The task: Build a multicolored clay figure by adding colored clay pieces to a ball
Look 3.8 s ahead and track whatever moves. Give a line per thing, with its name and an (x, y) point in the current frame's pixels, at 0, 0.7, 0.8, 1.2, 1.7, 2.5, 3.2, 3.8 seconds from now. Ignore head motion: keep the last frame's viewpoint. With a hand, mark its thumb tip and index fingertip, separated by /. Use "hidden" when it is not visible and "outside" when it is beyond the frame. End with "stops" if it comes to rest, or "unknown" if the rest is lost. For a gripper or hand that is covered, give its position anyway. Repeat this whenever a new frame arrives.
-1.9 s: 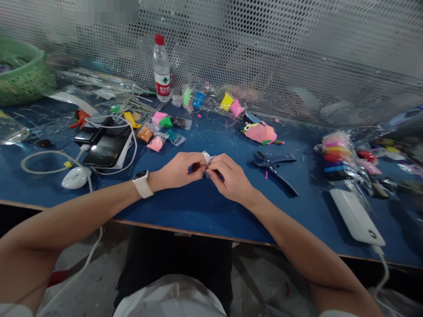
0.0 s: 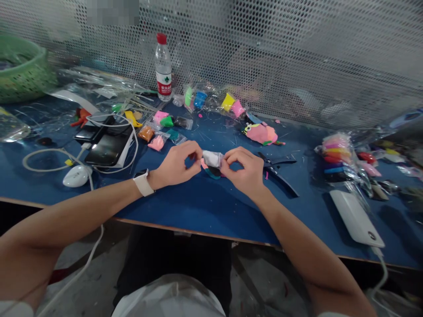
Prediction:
small clear bag of white clay: (212, 159) (207, 160) (207, 161) (206, 165) (206, 166) (209, 166) (201, 147) (206, 160)
left hand: (199, 162)/(199, 161) (209, 168)/(209, 156) (209, 169)/(209, 157) (211, 172)/(210, 163) (211, 172)/(208, 158) (207, 170)/(207, 165) (196, 150)/(195, 143) (203, 162)/(206, 157)
right hand: (222, 159)/(229, 170) (215, 165)/(214, 159) (214, 167)/(214, 158) (211, 173)/(211, 164) (213, 170)/(212, 165) (212, 172)/(210, 167) (252, 138)/(248, 138) (215, 163)/(213, 159)

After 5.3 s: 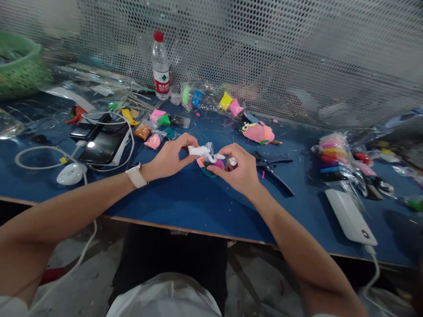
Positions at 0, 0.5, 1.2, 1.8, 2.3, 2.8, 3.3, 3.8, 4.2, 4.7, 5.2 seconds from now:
small clear bag of white clay: (200, 151) (198, 147) (199, 150) (200, 149) (202, 156) (202, 155) (202, 153) (202, 161) (202, 161) (202, 164) (203, 169)
small piece of white clay: (232, 162) (235, 148) (250, 154) (233, 163) (232, 163) (234, 165) (231, 165) (231, 166) (232, 162) (229, 165) (227, 169)
left hand: (196, 155)/(197, 148) (195, 152)/(195, 147) (195, 154)/(195, 149) (198, 155)/(195, 147) (202, 161)/(199, 153) (202, 160)/(198, 153) (202, 159)/(197, 152) (205, 163)/(203, 154) (205, 159)/(194, 164) (205, 161)/(202, 159) (204, 163)/(202, 164)
right hand: (206, 163)/(217, 159) (224, 145)/(228, 148) (243, 137)/(246, 148) (216, 157)/(210, 155) (213, 158)/(211, 161) (216, 158)/(209, 157) (210, 159)/(210, 161) (211, 161)/(212, 163) (213, 158)/(212, 160) (210, 158)/(211, 160) (207, 161)/(208, 166)

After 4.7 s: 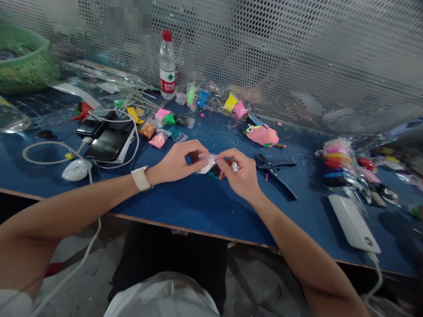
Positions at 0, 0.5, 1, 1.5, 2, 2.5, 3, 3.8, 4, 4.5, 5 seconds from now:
small clear bag of white clay: (207, 165) (208, 170) (207, 172) (207, 172) (207, 172) (209, 166) (208, 168) (203, 175) (201, 173) (187, 152) (178, 150)
left hand: (210, 162)/(207, 160) (209, 164)/(207, 165) (208, 166)/(205, 168) (209, 163)/(206, 165) (208, 164)/(207, 166) (206, 158)/(202, 160) (209, 160)/(204, 163) (208, 163)/(205, 167) (210, 164)/(195, 166) (195, 146)/(191, 147) (176, 147)/(175, 150)
right hand: (216, 159)/(216, 161) (213, 162)/(214, 167) (211, 165)/(211, 168) (212, 161)/(211, 166) (210, 164)/(210, 167) (216, 158)/(217, 162) (213, 161)/(214, 166) (207, 164)/(207, 167) (209, 165)/(209, 172) unknown

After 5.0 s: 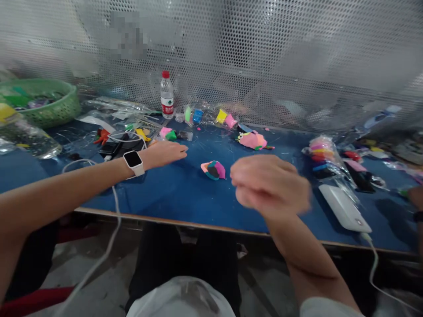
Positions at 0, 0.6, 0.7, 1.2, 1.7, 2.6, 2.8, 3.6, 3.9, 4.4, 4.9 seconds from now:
small clear bag of white clay: (181, 158) (174, 157) stops
small piece of white clay: hidden (229, 149) (229, 149) (216, 157) (205, 156) (211, 162) (214, 161) (209, 160) (210, 160) (207, 164) (212, 166)
left hand: (178, 157)/(178, 160) (218, 137)/(215, 142) (216, 129)/(215, 135) (210, 165)/(216, 155) (209, 158)/(209, 157) (213, 155)/(210, 169) (215, 159)/(214, 165) (215, 162)/(213, 162) (215, 161)/(213, 163) (217, 167)/(212, 171) (218, 169)/(213, 172)

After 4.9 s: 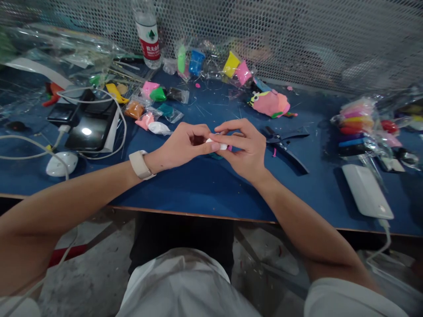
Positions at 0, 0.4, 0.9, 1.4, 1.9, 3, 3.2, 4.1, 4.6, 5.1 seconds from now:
small piece of white clay: (217, 144) (214, 143) (213, 152) (212, 156) (211, 158) (218, 131) (218, 132) (208, 140) (206, 143) (201, 153)
left hand: (227, 150)/(217, 151) (227, 150)/(222, 149) (229, 162)/(218, 160) (230, 167)/(223, 162) (231, 168)/(222, 163) (221, 137)/(215, 135) (218, 142)/(215, 131) (212, 146)/(219, 138) (213, 150)/(222, 140) (213, 157)/(226, 152)
right hand: (211, 144)/(206, 137) (211, 144)/(206, 138) (209, 151)/(197, 146) (202, 149)/(195, 150) (202, 154)/(191, 151) (216, 137)/(215, 129) (216, 137)/(217, 128) (212, 138)/(212, 147) (209, 145)/(210, 151) (200, 155)/(198, 151)

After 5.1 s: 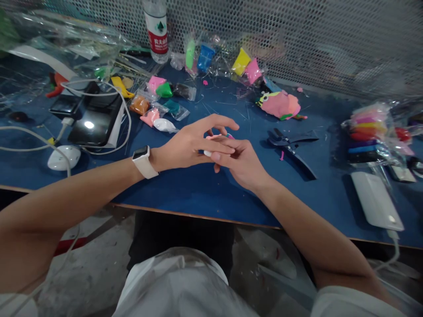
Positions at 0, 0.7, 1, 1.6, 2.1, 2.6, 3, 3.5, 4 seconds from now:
small piece of white clay: (208, 153) (205, 157) (204, 158) (229, 134) (227, 129) (224, 133) stops
left hand: (221, 159)/(234, 154) (222, 158)/(235, 156) (222, 158)/(240, 158) (226, 148)/(232, 127) (223, 136)/(228, 127) (227, 141)/(226, 131) (228, 141)/(225, 134) (229, 140)/(223, 137) (231, 136)/(224, 137)
right hand: (208, 156)/(206, 151) (202, 159)/(204, 158) (202, 161)/(204, 158) (223, 137)/(218, 135) (227, 132)/(225, 133) (223, 137)/(225, 129) (220, 140)/(225, 128) (220, 140)/(220, 136) (222, 138)/(220, 133)

